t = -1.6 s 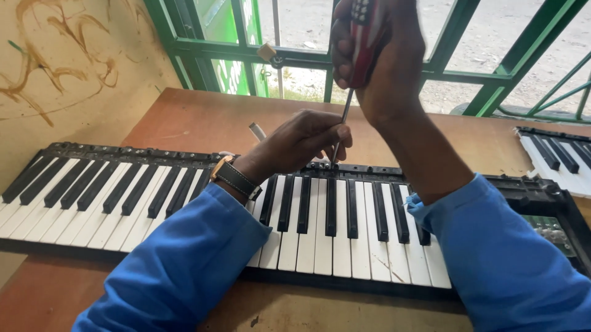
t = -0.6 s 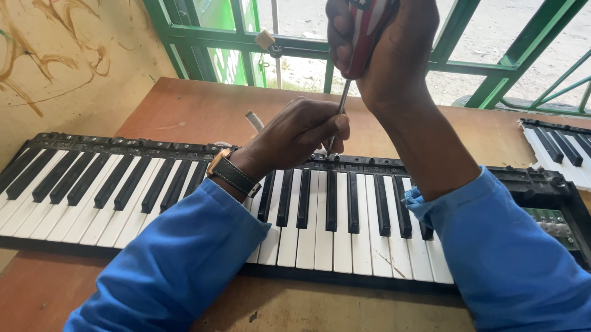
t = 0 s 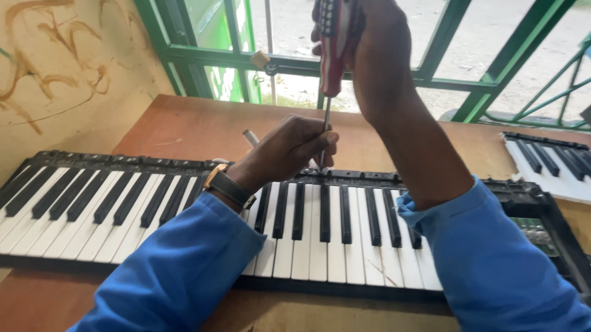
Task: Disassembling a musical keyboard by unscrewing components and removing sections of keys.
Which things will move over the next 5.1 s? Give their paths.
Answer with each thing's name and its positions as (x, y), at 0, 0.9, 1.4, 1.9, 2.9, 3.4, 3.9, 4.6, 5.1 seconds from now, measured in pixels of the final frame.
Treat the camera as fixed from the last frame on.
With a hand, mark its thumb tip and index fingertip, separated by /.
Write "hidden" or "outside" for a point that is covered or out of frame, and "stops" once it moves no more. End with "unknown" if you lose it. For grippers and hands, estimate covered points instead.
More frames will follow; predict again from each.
screwdriver with stars-and-stripes handle: (331, 74) (337, 72) (333, 68) (330, 68) (333, 65) (337, 66) (337, 70) (330, 68) (322, 61)
left hand: (337, 136)/(333, 157) (339, 123)/(341, 138) (340, 122)/(342, 134) (336, 127)/(344, 124) (343, 132)/(339, 126) (339, 133)/(335, 130) (333, 134)/(335, 127) (335, 136)/(332, 138) (335, 129)/(333, 128)
right hand: outside/(317, 7) outside outside outside/(321, 2) outside/(320, 15) outside/(314, 40) (328, 19)/(304, 42) (318, 40)/(305, 60) (342, 43)/(324, 58)

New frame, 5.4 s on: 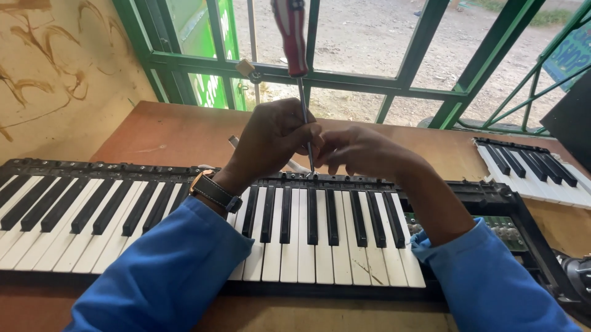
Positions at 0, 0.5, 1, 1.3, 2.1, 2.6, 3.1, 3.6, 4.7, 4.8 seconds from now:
screwdriver with stars-and-stripes handle: (297, 66) (291, 67) (307, 76) (342, 92) (363, 113) (518, 178) (463, 188) (460, 209) (473, 212) (475, 212)
left hand: (321, 125)/(317, 126) (317, 123)/(314, 126) (319, 128)/(311, 138) (328, 135)/(318, 150) (333, 151)/(324, 163) (407, 218)/(404, 216) (399, 310)/(441, 241) (395, 279)/(405, 268) (314, 172)/(318, 168) (303, 172)/(313, 178)
right hand: (323, 158)/(311, 156) (312, 173)/(307, 167) (458, 202)/(451, 204) (587, 258)/(584, 263) (561, 264)/(576, 277) (480, 217)/(459, 154) (419, 169)/(426, 171) (425, 204)/(433, 183) (380, 176)/(375, 173) (378, 176)/(377, 178)

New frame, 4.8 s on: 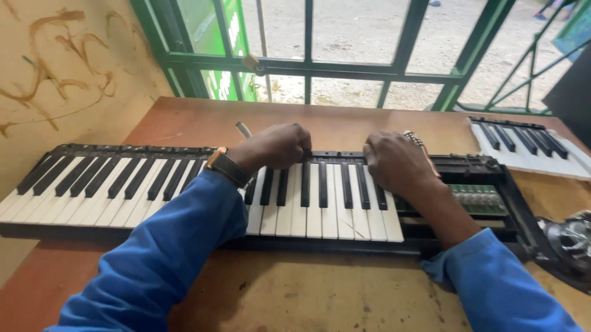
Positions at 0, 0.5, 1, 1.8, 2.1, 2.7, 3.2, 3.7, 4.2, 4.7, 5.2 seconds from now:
left hand: (299, 149)/(309, 156) (304, 146)/(313, 150) (304, 148)/(305, 156) (319, 142)/(315, 143) (323, 147)/(318, 152) (329, 141)/(325, 153) (331, 140)/(325, 149) (321, 132)/(318, 145) (315, 119)/(312, 137) (310, 128)/(300, 159) (321, 129)/(308, 162)
right hand: (368, 152)/(370, 155) (368, 147)/(372, 153) (366, 144)/(372, 156) (360, 138)/(370, 145) (361, 136)/(369, 144) (362, 126)/(377, 145) (361, 127)/(374, 158) (358, 129)/(374, 156) (361, 126)/(370, 158) (358, 127)/(373, 159) (355, 127)/(362, 161)

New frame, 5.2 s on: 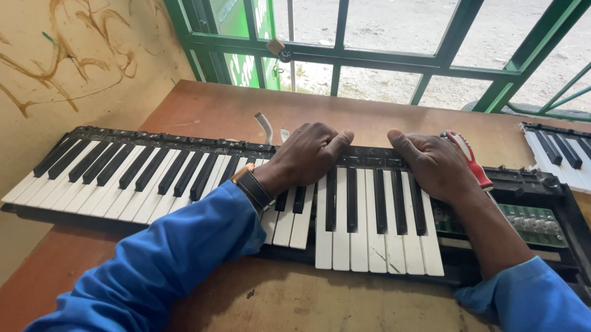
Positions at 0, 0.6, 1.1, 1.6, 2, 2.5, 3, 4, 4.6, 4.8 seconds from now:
left hand: (352, 129)/(333, 163) (353, 135)/(349, 155) (352, 143)/(348, 160) (354, 141)/(352, 155) (353, 141)/(352, 155) (354, 146)/(332, 159) (360, 152)/(345, 161) (358, 153)/(355, 156) (359, 158)/(352, 159) (358, 159)/(350, 162)
right hand: (392, 129)/(394, 166) (386, 139)/(397, 165) (386, 137)/(397, 162) (390, 140)/(407, 162) (409, 130)/(409, 151) (406, 154)/(414, 161) (443, 166)/(457, 178) (399, 286)/(424, 200) (398, 277)/(409, 227) (400, 280)/(411, 234)

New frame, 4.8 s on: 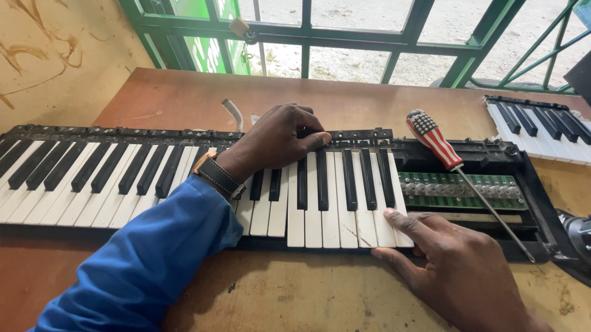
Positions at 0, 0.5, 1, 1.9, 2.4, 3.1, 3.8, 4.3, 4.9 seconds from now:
right hand: (378, 255)/(387, 209) (378, 254)/(392, 205) (384, 236)/(406, 200) (394, 230)/(410, 207) (402, 209)/(401, 204) (411, 195)/(408, 201) (402, 180)/(390, 186) (400, 183)/(397, 182) (397, 185)/(396, 179)

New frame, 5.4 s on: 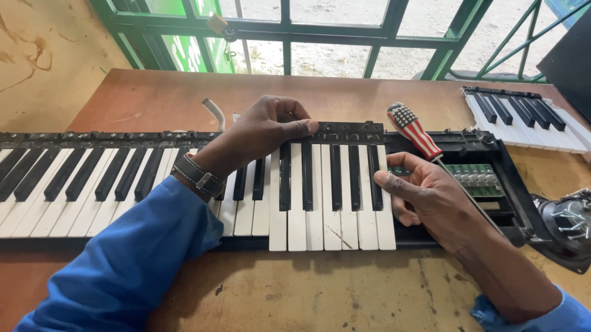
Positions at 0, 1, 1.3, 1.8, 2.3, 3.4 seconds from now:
one-octave key section with scratch mark: (331, 186) (339, 191) (340, 195) (345, 191) (350, 188) (358, 173)
left hand: (318, 128)/(311, 132) (317, 127)/(313, 134) (322, 134)/(325, 132) (323, 134)/(325, 131) (317, 150)/(326, 138) (300, 113)/(309, 128)
right hand: (378, 180)/(378, 166) (388, 173)/(374, 178) (416, 132)/(387, 146) (377, 135)/(376, 125) (383, 145)/(390, 117) (405, 107)/(376, 120)

